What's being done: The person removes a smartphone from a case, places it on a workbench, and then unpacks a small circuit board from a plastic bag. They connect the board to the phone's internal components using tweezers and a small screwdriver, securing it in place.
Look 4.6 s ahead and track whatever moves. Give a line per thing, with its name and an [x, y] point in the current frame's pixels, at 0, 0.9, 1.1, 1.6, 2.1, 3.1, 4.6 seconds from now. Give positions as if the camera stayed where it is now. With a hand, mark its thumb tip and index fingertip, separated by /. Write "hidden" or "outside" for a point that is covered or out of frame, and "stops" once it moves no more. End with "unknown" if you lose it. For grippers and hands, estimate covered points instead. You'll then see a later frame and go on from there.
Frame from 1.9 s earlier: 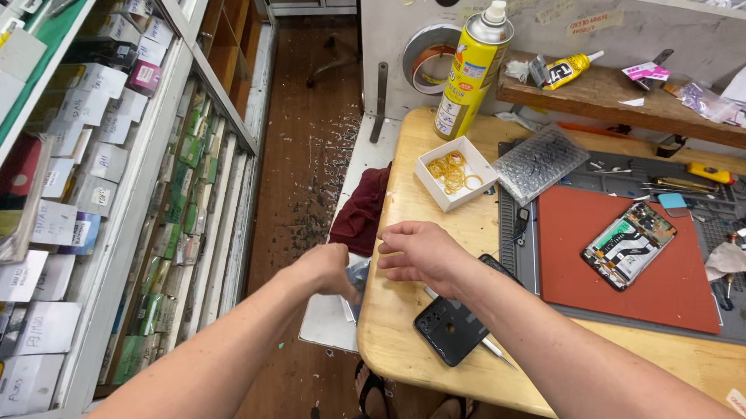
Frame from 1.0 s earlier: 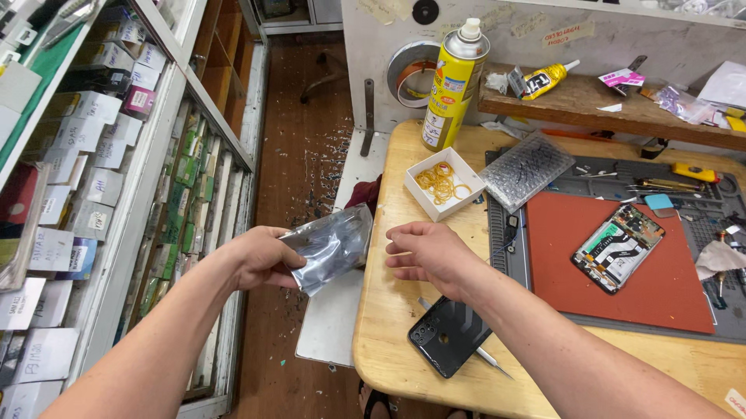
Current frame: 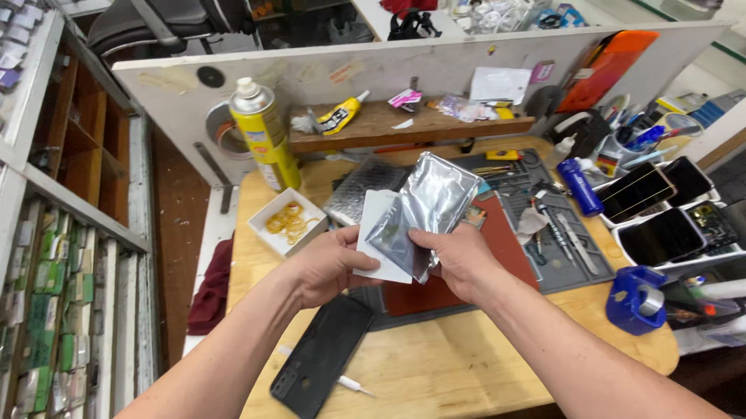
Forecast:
silver anti-static bag: [424, 212] [568, 180] [570, 177] [571, 175] [571, 188] [560, 197] [563, 154]
white plastic sheet: [382, 236] [479, 156] [491, 148] [554, 143] stops
left hand: [378, 261]/[389, 239] [432, 187]/[429, 188] [452, 176]/[452, 175] [498, 182]/[497, 194] [527, 204]/[526, 214] [498, 187]/[494, 182] [494, 180]/[499, 189]
right hand: [414, 231]/[411, 223] [554, 200]/[549, 196] [554, 197]/[552, 194] [557, 192]/[550, 193] [575, 172]/[563, 175] [587, 203]/[578, 198] [641, 116]/[594, 127]

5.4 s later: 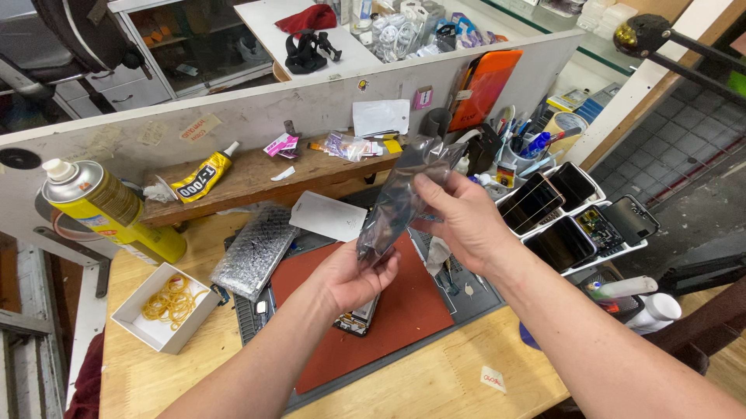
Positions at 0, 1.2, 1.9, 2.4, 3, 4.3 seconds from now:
silver anti-static bag: [404, 198] [408, 186] stops
small green circuit board: hidden hidden [374, 246] [401, 248] [420, 256] [422, 255]
left hand: [374, 232]/[386, 238] [326, 242]/[344, 242] [375, 247]/[367, 245] [384, 237]/[396, 253] [408, 257]/[408, 252] [406, 252]/[415, 247]
right hand: [424, 177]/[416, 178] [423, 183]/[426, 188] [407, 215]/[405, 216] [416, 237]/[412, 235] [435, 250]/[425, 246] [443, 254]/[432, 248]

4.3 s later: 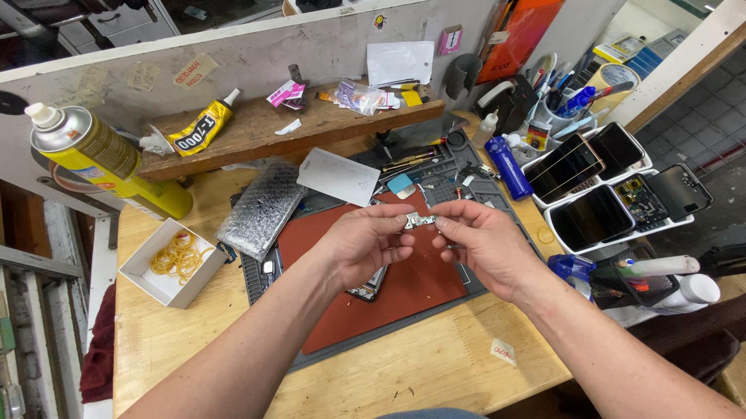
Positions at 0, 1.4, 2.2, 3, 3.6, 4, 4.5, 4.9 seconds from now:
left hand: [401, 216]/[413, 211] [402, 216]/[406, 213] [401, 212]/[408, 213] [400, 213]/[405, 214] [396, 221]/[396, 206] [398, 223]/[400, 212] stops

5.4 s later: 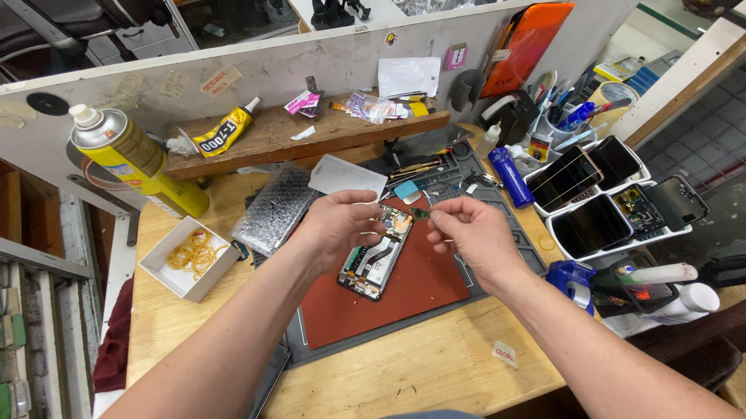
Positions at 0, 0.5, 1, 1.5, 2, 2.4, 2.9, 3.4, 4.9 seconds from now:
small green circuit board: [421, 214] [401, 223] [417, 232] [405, 233] [407, 226] [410, 227] [389, 253] [380, 279] [394, 286]
opened smartphone with exposed internals: [377, 253] [377, 253] [377, 253] [386, 248] [396, 246] stops
left hand: [378, 208]/[378, 200] [386, 217]/[392, 217] [358, 232]/[353, 229] [374, 245]/[366, 244] [378, 244]/[375, 247] [373, 243]/[369, 244] [380, 253]/[380, 250] [365, 275]/[366, 273] [383, 290]/[381, 293]
right hand: [434, 215]/[431, 214] [421, 221]/[415, 221] [432, 230]/[426, 229] [418, 233]/[414, 235] [418, 223]/[415, 226] [422, 226]/[418, 228] [402, 262]/[400, 254] [397, 278]/[398, 271] [406, 297]/[405, 285]

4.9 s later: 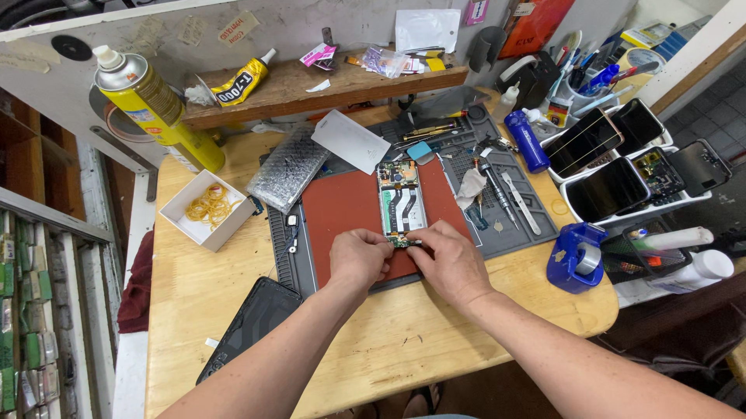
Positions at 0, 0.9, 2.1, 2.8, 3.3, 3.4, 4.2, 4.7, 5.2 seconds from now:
right hand: [412, 251]/[412, 240] [412, 248]/[414, 245] [421, 247]/[415, 241] [419, 258]/[408, 244] [420, 258]/[409, 240] [417, 259]/[404, 242] [414, 257]/[405, 236] [405, 240]/[401, 230] [400, 235]/[399, 231]

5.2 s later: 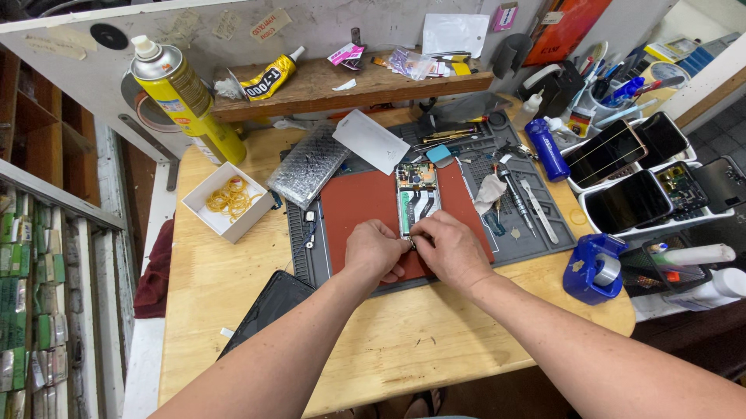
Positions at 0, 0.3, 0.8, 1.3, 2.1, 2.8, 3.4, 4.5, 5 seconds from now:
right hand: [417, 238]/[416, 234] [418, 239]/[417, 236] [425, 253]/[414, 240] stops

